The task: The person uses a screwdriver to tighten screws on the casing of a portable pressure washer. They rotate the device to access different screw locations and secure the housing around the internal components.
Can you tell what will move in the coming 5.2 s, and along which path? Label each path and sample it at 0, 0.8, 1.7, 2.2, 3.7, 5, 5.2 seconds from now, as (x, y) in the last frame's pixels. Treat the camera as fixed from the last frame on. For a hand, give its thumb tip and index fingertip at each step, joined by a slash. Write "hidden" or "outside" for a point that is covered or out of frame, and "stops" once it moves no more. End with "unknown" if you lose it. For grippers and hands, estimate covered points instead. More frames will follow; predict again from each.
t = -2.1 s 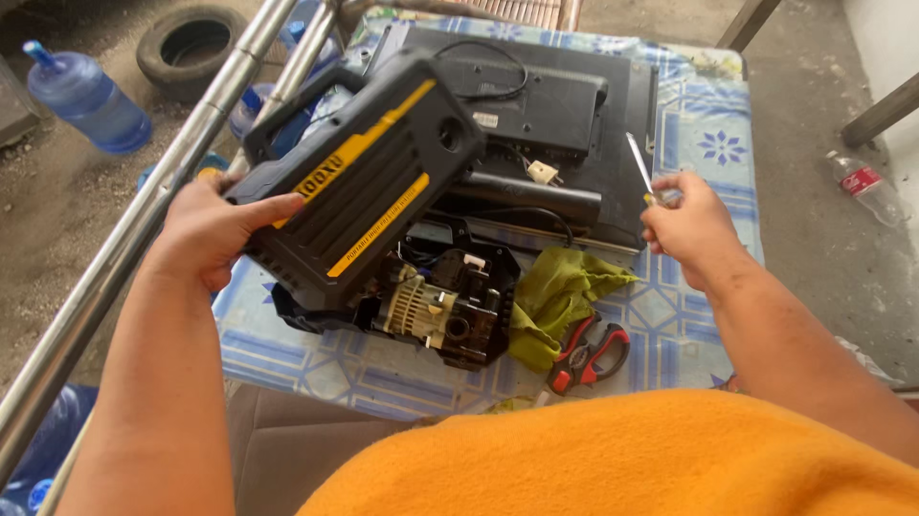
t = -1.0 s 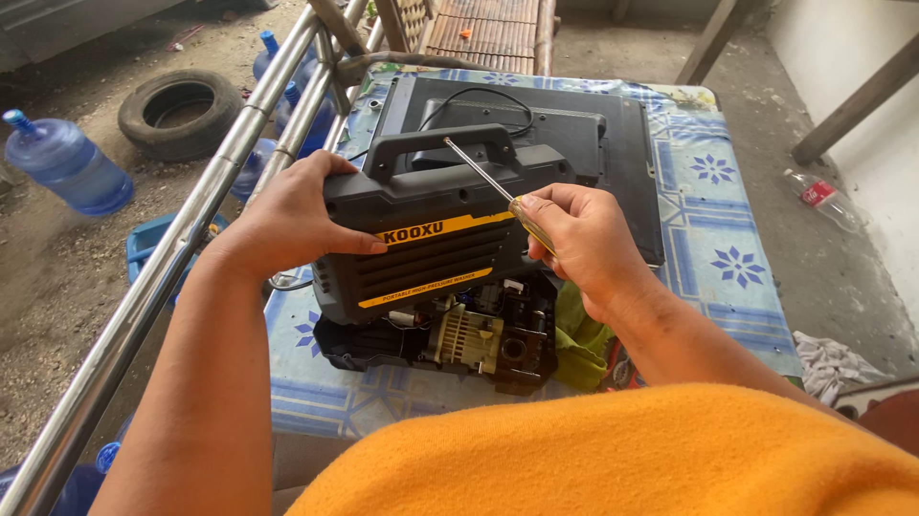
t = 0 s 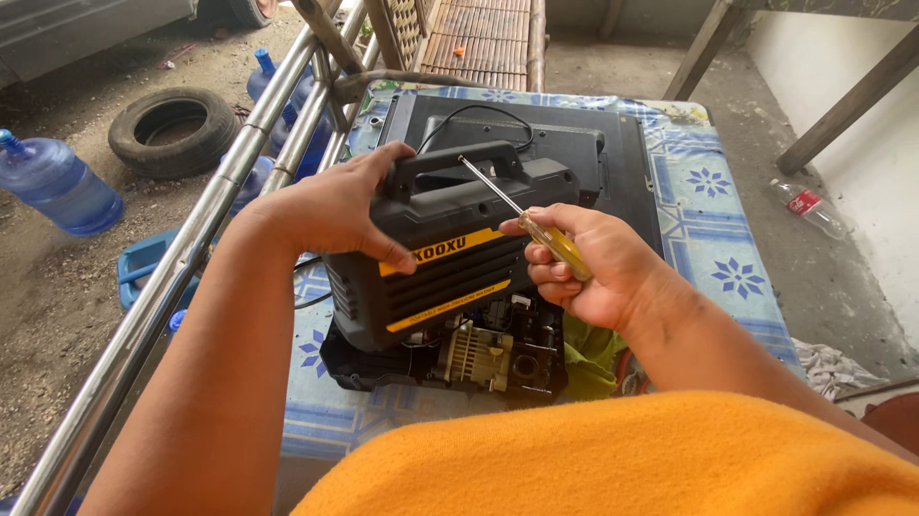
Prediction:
yellow-handled screwdriver: (527, 221) (524, 199) (524, 216) (528, 220) (531, 224) (537, 210) (546, 206)
left hand: (411, 275)/(407, 156) (441, 178)/(452, 151) (459, 175)/(463, 149) (458, 176)/(461, 150) (470, 172)/(462, 142) (494, 179)/(504, 168) (492, 181)/(505, 165)
right hand: (532, 208)/(505, 226) (536, 206)/(525, 209) (517, 230)/(502, 213) (530, 197)/(504, 204) (519, 212)/(499, 211) (570, 196)/(523, 223) (580, 195)/(535, 219)

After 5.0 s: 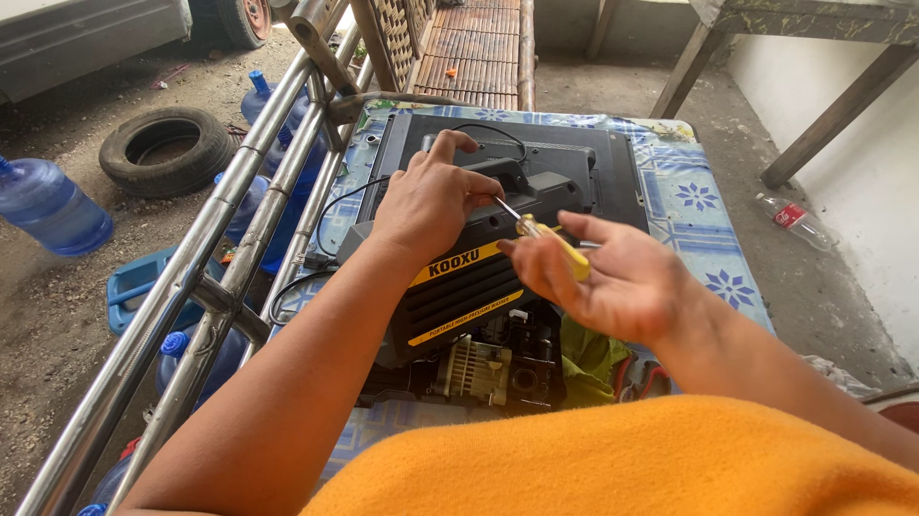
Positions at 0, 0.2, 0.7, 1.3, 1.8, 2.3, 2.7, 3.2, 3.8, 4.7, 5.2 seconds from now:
black and yellow pressure washer casing: (462, 261) (465, 265) (462, 266) (464, 268) (467, 271) (466, 273) stops
yellow-handled screwdriver: (536, 232) (544, 228) (541, 217) (542, 219) (547, 229) (547, 242) (548, 242) (556, 257) (554, 267) (555, 260) (563, 259)
left hand: (492, 203)/(502, 192) (491, 205)/(502, 190) (490, 191)/(495, 179) (489, 203)/(501, 190) (487, 209)/(504, 190) (469, 196)/(455, 180) (468, 203)/(455, 176) (468, 211)/(429, 147) (462, 214)/(426, 147) (456, 214)/(435, 153) (460, 213)/(437, 152)
right hand: (566, 219)/(522, 245) (576, 218)/(534, 241) (570, 206)/(546, 228) (567, 210)/(565, 215) (560, 236)/(558, 225) (559, 240)/(541, 250) (555, 260)/(565, 243) (558, 276)/(576, 242) (547, 303)/(554, 284) (558, 247)/(549, 255) (558, 305)/(564, 255)

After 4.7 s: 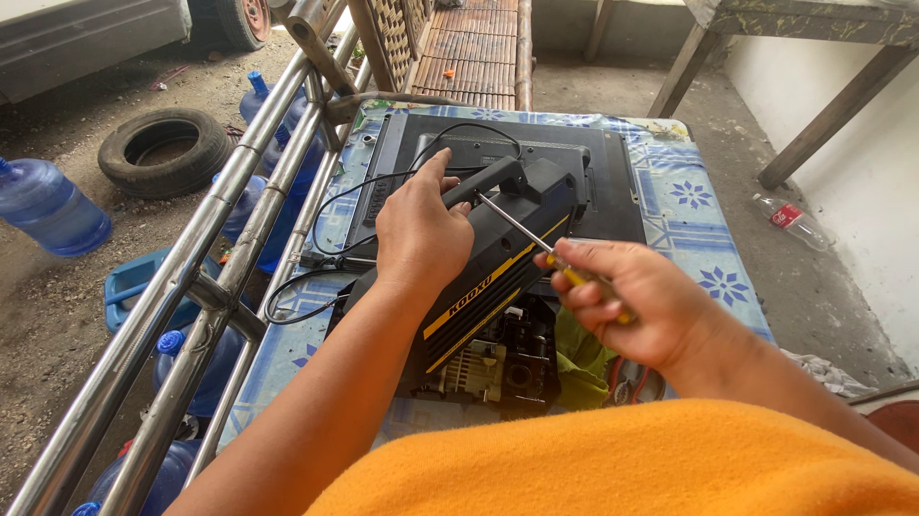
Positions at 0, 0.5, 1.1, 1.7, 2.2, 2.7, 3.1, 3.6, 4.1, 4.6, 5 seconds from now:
yellow-handled screwdriver: (556, 258) (564, 256) (562, 247) (561, 249) (554, 242) (550, 244) (557, 246) (560, 240) (565, 238) (558, 236) (574, 243)
left hand: (460, 212)/(441, 151) (463, 210)/(442, 151) (463, 210)/(448, 154) (463, 209)/(446, 160) (469, 203)/(454, 189) (464, 203)/(447, 188) (462, 203)/(447, 193) (463, 200)/(447, 187) (464, 201)/(450, 190) stops
right hand: (560, 245)/(550, 254) (559, 301)/(565, 253) (569, 262)/(585, 252) (579, 223)/(570, 250) (569, 248)/(561, 239) (558, 249)/(568, 250) (567, 240)/(574, 231) (557, 252)/(576, 233) (564, 230)/(571, 235) (582, 226)/(566, 258) (597, 238)/(595, 244)

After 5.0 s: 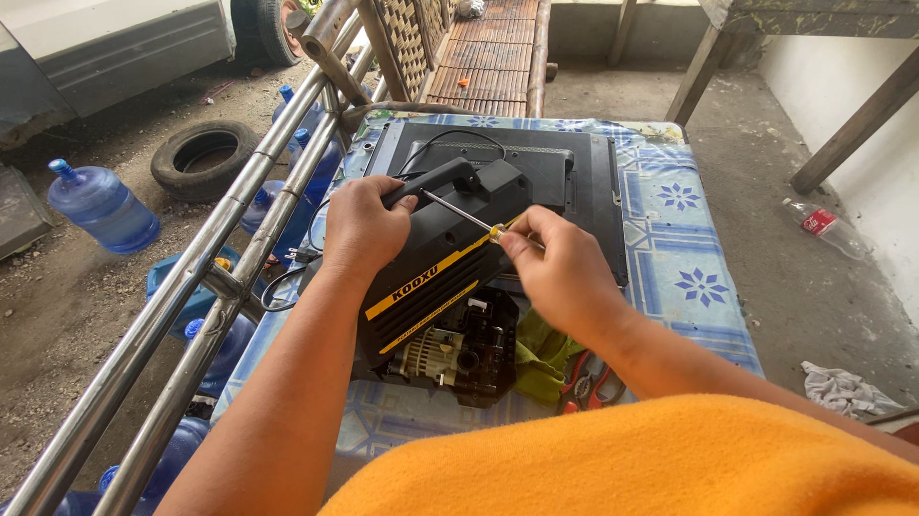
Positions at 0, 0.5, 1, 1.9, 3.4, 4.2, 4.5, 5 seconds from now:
yellow-handled screwdriver: (495, 234) (496, 244) (498, 248) (501, 256) (485, 258) (496, 239) (493, 256) (506, 254)
left hand: (413, 198)/(401, 185) (415, 202)/(408, 190) (418, 202)/(409, 189) (421, 204)/(415, 176) (422, 202)/(415, 178) (423, 204)/(417, 178) (422, 203)/(415, 178) (427, 202)/(423, 174)
right hand: (513, 228)/(518, 234) (505, 230)/(476, 265) (514, 240)/(485, 263) (498, 270)/(511, 265) (498, 263)/(478, 258) (495, 271)/(488, 232) (505, 257)/(481, 252) (515, 267)/(507, 251)

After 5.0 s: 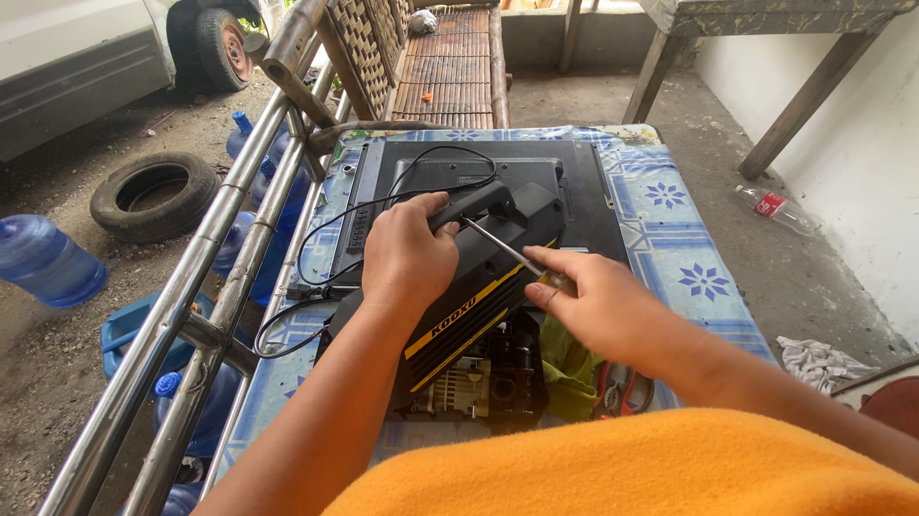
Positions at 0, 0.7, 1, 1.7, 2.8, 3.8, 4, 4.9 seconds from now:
yellow-handled screwdriver: (538, 272) (537, 278) (527, 271) (537, 271) (545, 285) (539, 294) (536, 296) (537, 301)
right hand: (553, 285)/(537, 268) (548, 284)/(541, 295) (567, 272)/(544, 283) (559, 263)/(528, 278) (548, 282)/(526, 276) (539, 289)/(521, 286) (535, 297)/(518, 290) (533, 283)/(497, 291)

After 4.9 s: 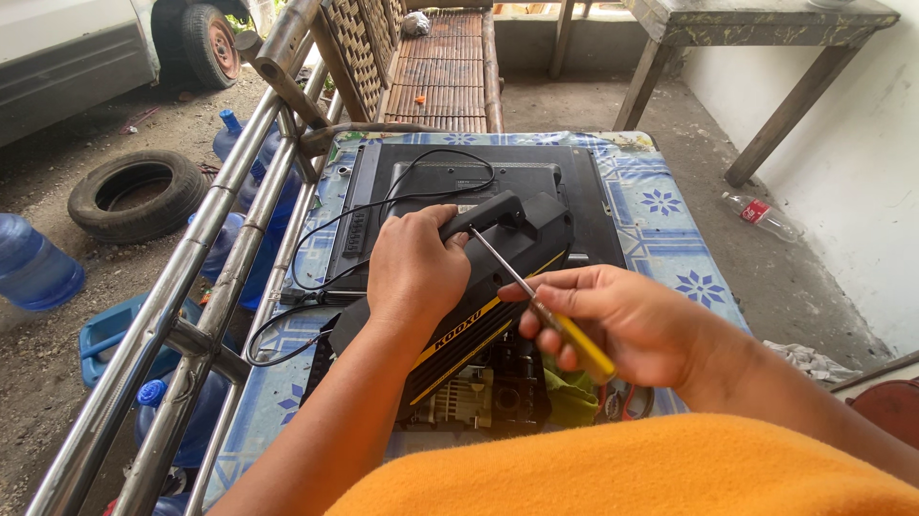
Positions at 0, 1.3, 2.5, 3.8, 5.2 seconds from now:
black and yellow pressure washer casing: (459, 308) (459, 300) (458, 304) (466, 293) (483, 280)
yellow-handled screwdriver: (543, 307) (547, 278) (543, 298) (596, 286) (599, 281)
left hand: (462, 237)/(450, 210) (456, 230)/(446, 208) (459, 234)/(450, 210) (491, 226)/(494, 214) (533, 215)/(521, 201)
right hand: (539, 288)/(502, 296) (559, 283)/(533, 271) (537, 301)/(514, 296) (593, 283)/(579, 277) (604, 271)/(572, 261)

